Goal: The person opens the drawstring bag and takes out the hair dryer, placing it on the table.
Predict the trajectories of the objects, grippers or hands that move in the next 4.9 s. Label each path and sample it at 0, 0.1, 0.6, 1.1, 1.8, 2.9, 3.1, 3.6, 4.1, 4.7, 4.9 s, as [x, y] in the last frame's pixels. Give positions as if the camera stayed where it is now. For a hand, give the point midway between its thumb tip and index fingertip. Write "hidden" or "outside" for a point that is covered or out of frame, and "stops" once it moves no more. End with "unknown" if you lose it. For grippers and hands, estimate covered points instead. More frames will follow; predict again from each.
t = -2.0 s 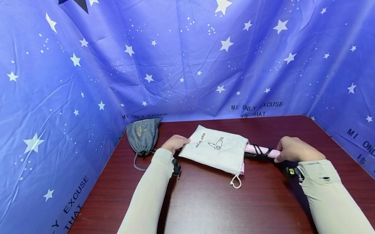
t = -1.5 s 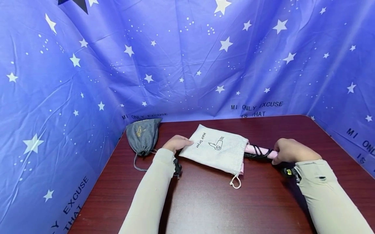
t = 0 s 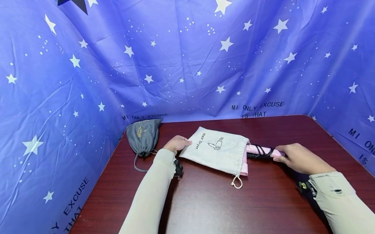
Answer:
pink hair dryer: [253, 150] [253, 149] [256, 150] [257, 150] [259, 150] [263, 152] [264, 152] [264, 150] [269, 147] [276, 140] [278, 138]
right hand: [280, 158] [280, 158] [282, 158] [284, 157] [286, 157] [291, 156] [292, 155] [293, 155] [299, 154] [306, 149] [308, 147]

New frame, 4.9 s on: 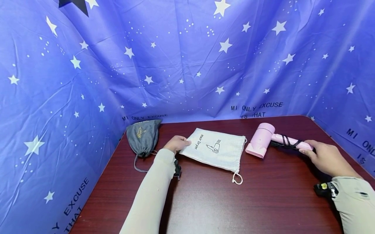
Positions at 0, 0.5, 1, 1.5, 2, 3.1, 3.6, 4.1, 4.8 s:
pink hair dryer: [277, 138] [287, 131] [300, 128] [307, 128] stops
left hand: [194, 144] [194, 145] [195, 145] [195, 146] [195, 146] [195, 147] [192, 148] [199, 145] [213, 151]
right hand: [307, 147] [319, 145] [330, 146] [336, 146] [338, 146] [330, 148] [328, 140] [285, 139] [237, 150]

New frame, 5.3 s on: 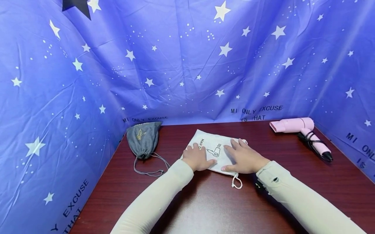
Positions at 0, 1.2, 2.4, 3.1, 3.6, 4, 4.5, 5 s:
white drawstring bag: [216, 153] [217, 153] [233, 154] [243, 156] [249, 155] [253, 156] [256, 155] [262, 155]
left hand: [214, 155] [216, 158] [231, 158] [242, 159] [248, 159] [249, 160] [245, 161] [240, 163]
right hand: [229, 157] [229, 163] [244, 165] [256, 166] [262, 167] [265, 167] [269, 167] [274, 166]

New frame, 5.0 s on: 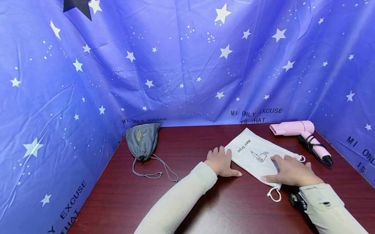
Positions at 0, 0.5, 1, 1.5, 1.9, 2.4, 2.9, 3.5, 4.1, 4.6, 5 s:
white drawstring bag: [261, 157] [266, 158] [269, 158] [272, 157] [274, 157] [276, 156] stops
left hand: [240, 165] [239, 165] [239, 164] [238, 166] [238, 167] [238, 166] [238, 166] [233, 169] [219, 170] [205, 168] [196, 159]
right hand: [274, 169] [278, 169] [282, 168] [286, 167] [287, 167] [289, 166] [291, 166] [290, 165] [278, 161] [259, 162] [245, 159]

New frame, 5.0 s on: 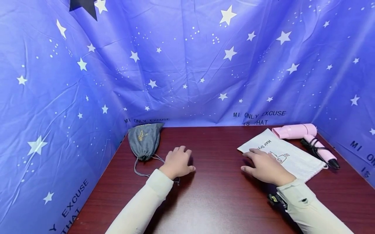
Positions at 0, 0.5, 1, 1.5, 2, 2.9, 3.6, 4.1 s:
gray drawstring bag: [145, 140] [145, 140] [145, 140] [145, 140] [144, 139] [145, 140] [152, 142] [155, 144]
left hand: [198, 160] [185, 154] [180, 150] [167, 144] [155, 144] [157, 148] [165, 153] [171, 155]
right hand: [248, 161] [233, 160] [220, 159] [213, 160] [210, 160] [209, 163] [208, 165] [200, 162]

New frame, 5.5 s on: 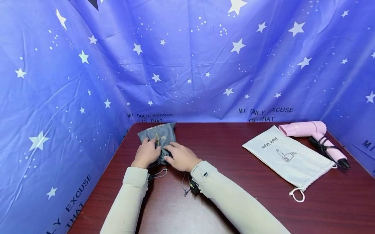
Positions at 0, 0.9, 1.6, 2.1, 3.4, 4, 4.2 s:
gray drawstring bag: [159, 140] [167, 142] [173, 144] [177, 146] [189, 149] stops
left hand: [162, 143] [170, 146] [176, 149] [181, 150] [192, 153] [187, 170] [190, 172]
right hand: [168, 152] [175, 156] [181, 159] [186, 161] [197, 166] [202, 173] [201, 173]

